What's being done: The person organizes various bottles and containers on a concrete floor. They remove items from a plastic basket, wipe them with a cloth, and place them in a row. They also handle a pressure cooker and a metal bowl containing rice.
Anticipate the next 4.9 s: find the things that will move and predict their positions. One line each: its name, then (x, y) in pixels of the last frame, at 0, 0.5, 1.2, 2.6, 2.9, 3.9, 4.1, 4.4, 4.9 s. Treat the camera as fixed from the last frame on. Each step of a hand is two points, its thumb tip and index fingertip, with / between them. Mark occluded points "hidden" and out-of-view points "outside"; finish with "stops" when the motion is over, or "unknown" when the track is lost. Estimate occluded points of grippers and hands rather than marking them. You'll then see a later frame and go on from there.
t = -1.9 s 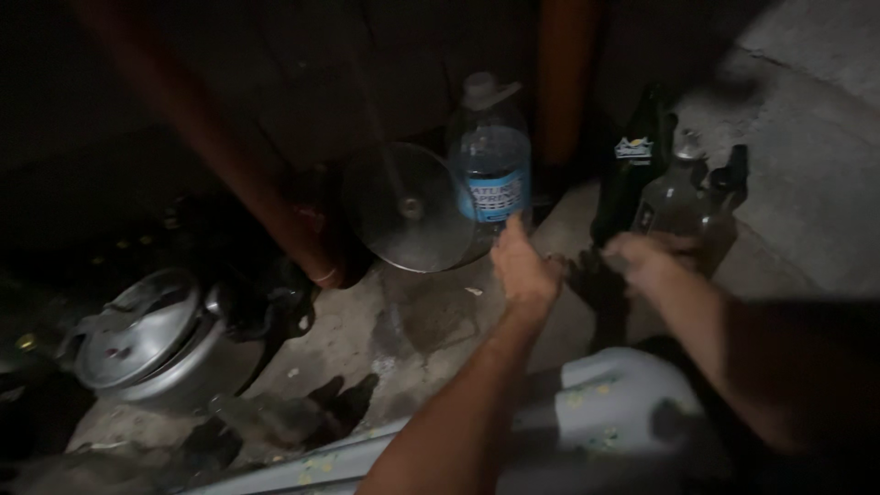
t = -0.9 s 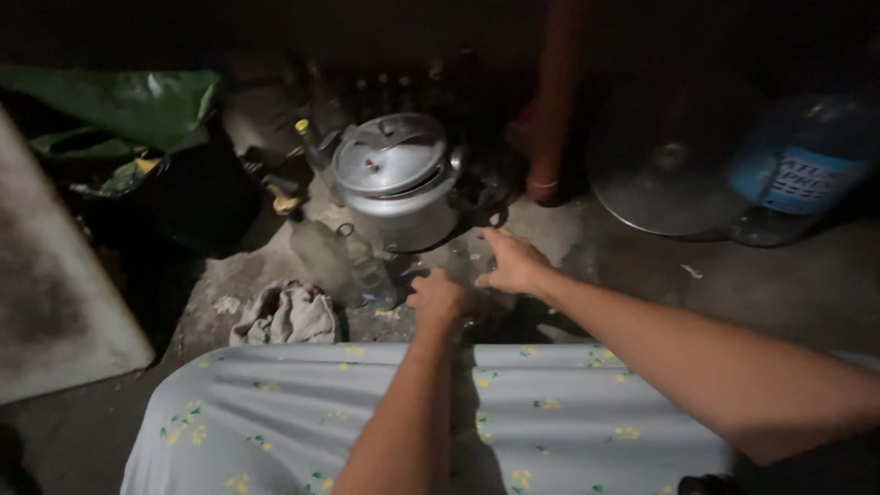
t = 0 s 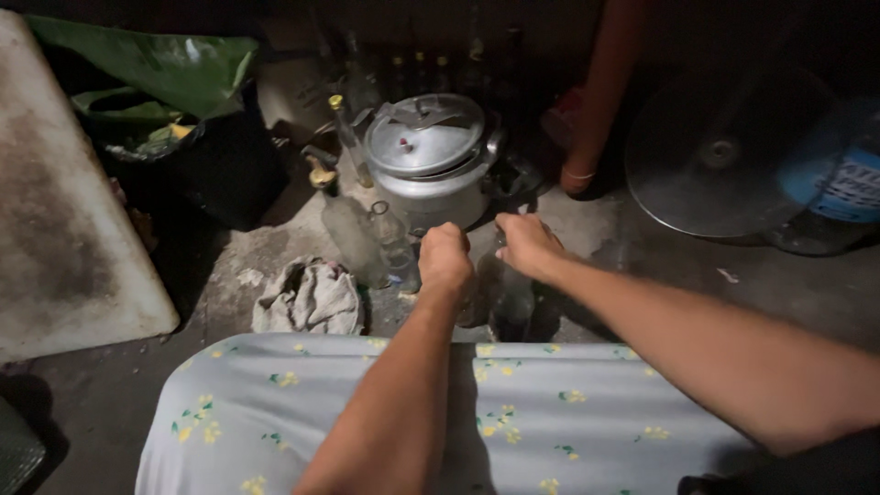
small glass bottle with yellow label: (492, 275) (714, 263) outside outside stops
small glass bottle with red label: (513, 300) (724, 293) outside outside outside stops
small glass bottle with red label: (467, 296) (650, 269) outside outside outside outside outside outside outside
left hand: (458, 249)/(462, 245) (637, 221)/(641, 215) outside outside outside outside outside outside/(872, 267) (789, 273)/(762, 230)
right hand: (501, 254)/(501, 229) (728, 238)/(735, 207) outside outside outside outside outside outside (866, 277)/outside

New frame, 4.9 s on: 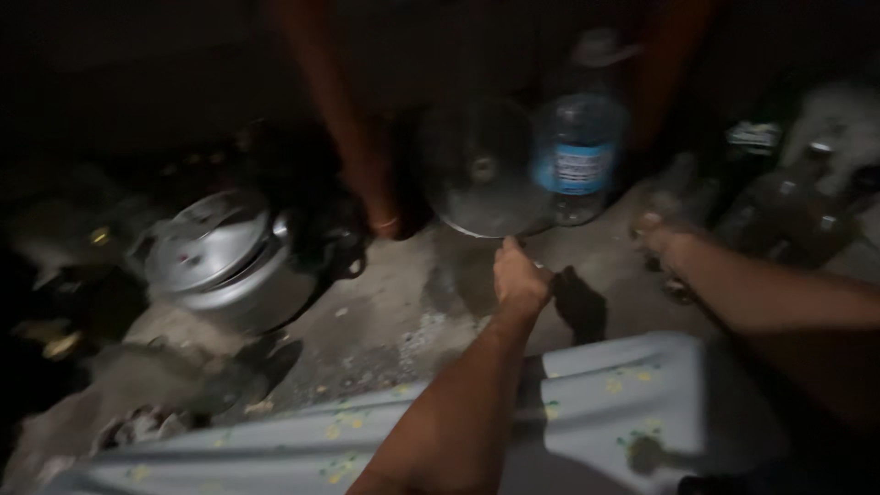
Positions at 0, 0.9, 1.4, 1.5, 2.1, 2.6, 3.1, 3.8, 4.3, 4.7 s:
glass soda bottle with blue label: (206, 385) (206, 385) (206, 385) (226, 367) (323, 346) (637, 272) (743, 300) (806, 298) hidden hidden
tall frosted bottle with gold spout: (137, 374) (137, 374) (164, 375) (170, 373) (278, 315) (573, 255) (654, 264) (729, 303) (877, 299) outside
left hand: (546, 273)/(519, 242) (142, 368)/(80, 372) (150, 343)/(125, 333) (156, 342)/(130, 331) (274, 276)/(250, 263) (581, 208)/(559, 188) (678, 221)/(659, 192) (771, 277)/(764, 239) outside outside
right hand: (624, 245)/(657, 242) (282, 326)/(281, 316) (212, 368)/(214, 332) (201, 371)/(207, 340) (310, 309)/(319, 291) (630, 241)/(638, 213) (753, 277)/(773, 261) (815, 289)/(844, 272) (857, 340)/outside outside

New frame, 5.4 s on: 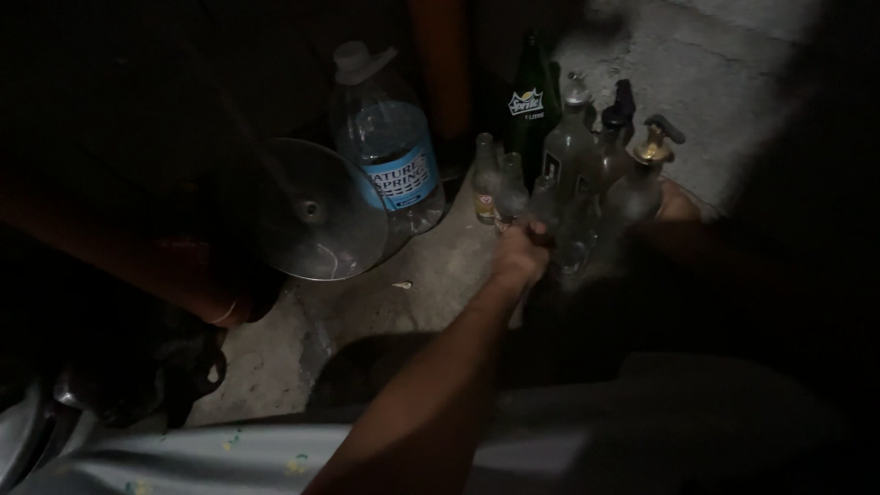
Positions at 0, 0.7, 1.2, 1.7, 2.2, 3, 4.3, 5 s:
tall frosted bottle with gold spout: (633, 197) (545, 233) stops
large plastic water jug with blue label: (386, 151) (386, 151) (386, 151) (375, 185) (402, 158) (443, 129) stops
round glass pot lid: (311, 210) (311, 210) (311, 210) (311, 210) (311, 210) (311, 210) (383, 244) (389, 262)
left hand: (543, 252)/(538, 232) (473, 264)/(468, 251) (368, 254)/(365, 245) (328, 230)/(327, 222) (317, 260)/(312, 244) (314, 282)/(310, 269) (314, 261)/(271, 212) (361, 229)/(355, 222)
right hand: (630, 217)/(640, 206) (534, 251)/(535, 250) (372, 101)/(369, 110) (380, 98)/(359, 109) (418, 76)/(404, 91) (449, 71)/(439, 85) (363, 199)/(361, 195) (404, 264)/(409, 241)

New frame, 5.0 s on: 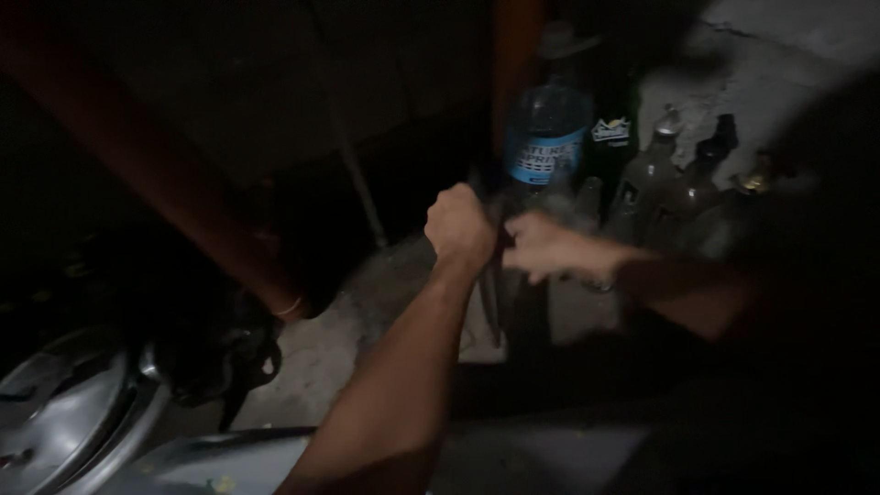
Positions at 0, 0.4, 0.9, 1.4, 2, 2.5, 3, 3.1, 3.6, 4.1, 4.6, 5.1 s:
small glass bottle with red label: (597, 258) (597, 258) (597, 258) (597, 258) (597, 258) (597, 258) (597, 258) (597, 258) (650, 233) (636, 216) (625, 214) (617, 212)
glass soda bottle with blue label: hidden hidden hidden hidden hidden (663, 270) (663, 270) (663, 270) (671, 263) (653, 246) (652, 240) (656, 233)
round glass pot lid: (488, 254) (517, 231) (531, 173) (529, 175) (530, 177) (514, 164) stops
left hand: (473, 217)/(467, 210) (523, 183)/(510, 184) (525, 288)/(520, 284) (518, 283)/(519, 278) (531, 292)/(529, 289) (563, 294)/(554, 292) (601, 298)/(596, 292) (611, 293)/(605, 283) (662, 268)/(629, 228) (642, 256)/(613, 214) (635, 249)/(627, 248) (614, 244)/(624, 251)
right hand: (507, 257)/(509, 236) (565, 219)/(557, 219) (578, 155)/(572, 157) (572, 164)/(577, 156) (591, 175)/(590, 152) (604, 269)/(595, 247) (629, 271)/(629, 243) (636, 272)/(638, 243) (647, 268)/(656, 234) (637, 261)/(656, 240) (640, 253)/(639, 234) (638, 246)/(634, 239)

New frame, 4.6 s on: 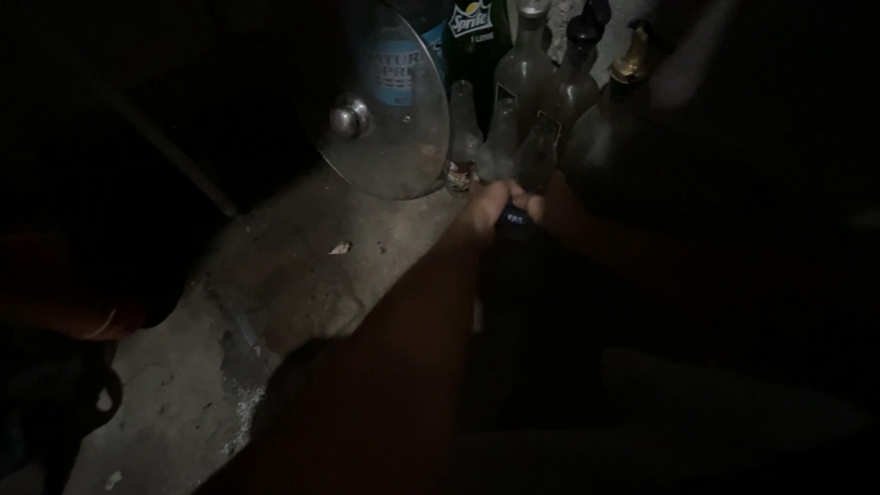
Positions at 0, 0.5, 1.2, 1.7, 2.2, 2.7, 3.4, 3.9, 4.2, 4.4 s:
small glass bottle with red label: (496, 151) (492, 150) (492, 170) (492, 170) (492, 170) (492, 170) hidden hidden hidden hidden
tall frosted bottle with gold spout: (601, 131) (601, 131) (597, 144) (592, 134) (592, 135) (583, 139) hidden hidden hidden hidden
left hand: (515, 188)/(508, 188) (494, 186)/(507, 192) (496, 258)/(496, 246) (472, 276)/(474, 277) (469, 285)/(473, 286) (375, 309)/(385, 304) outside/(0, 475) outside outside outside
right hand: (519, 193)/(515, 172) (511, 187)/(507, 179) (579, 183)/(597, 173) (570, 184)/(596, 174) (566, 189)/(604, 172) (503, 246)/(516, 235) (120, 399)/(132, 389) outside outside outside

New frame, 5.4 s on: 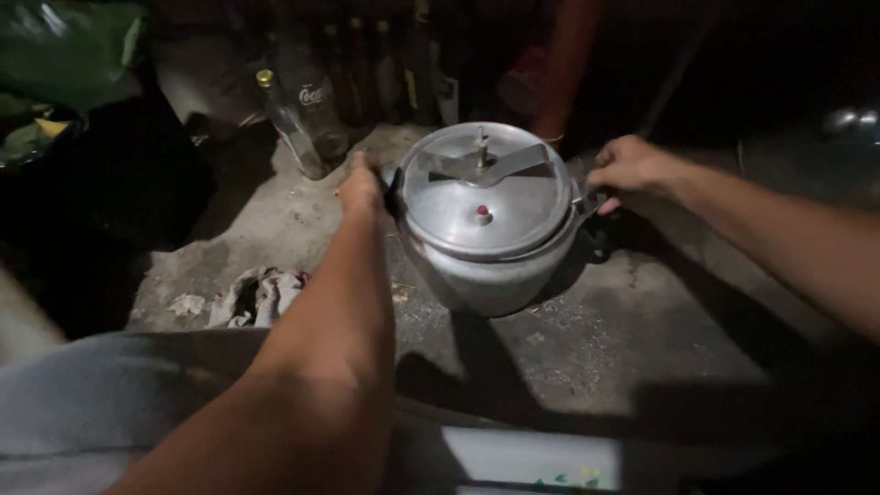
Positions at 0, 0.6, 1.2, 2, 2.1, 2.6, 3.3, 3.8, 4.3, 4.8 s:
aluminum pressure cooker pot: (488, 254) (504, 260) (491, 256) (499, 273) (491, 272) (562, 270) (646, 278) (613, 256) (616, 260) (622, 261)
pressure cooker lid with red valve: (484, 190) (497, 191) (556, 110) (498, 206) (646, 181) stops
left hand: (354, 151)/(375, 171) (390, 163)/(396, 170) (392, 164)/(391, 164) (420, 179)/(403, 173) (414, 173)/(396, 177) (505, 152)/(480, 163) (595, 173)/(558, 168) (549, 165)/(519, 161) (538, 155)/(505, 171) (540, 149)/(508, 168)
right hand: (591, 178)/(595, 169) (495, 163)/(500, 146) (565, 72)/(573, 56) (540, 149)/(540, 136) (573, 144)/(588, 135) (694, 190)/(681, 186) (781, 189)/(788, 177) (719, 150)/(729, 135) (723, 236)/(730, 228) (750, 233)/(754, 226)

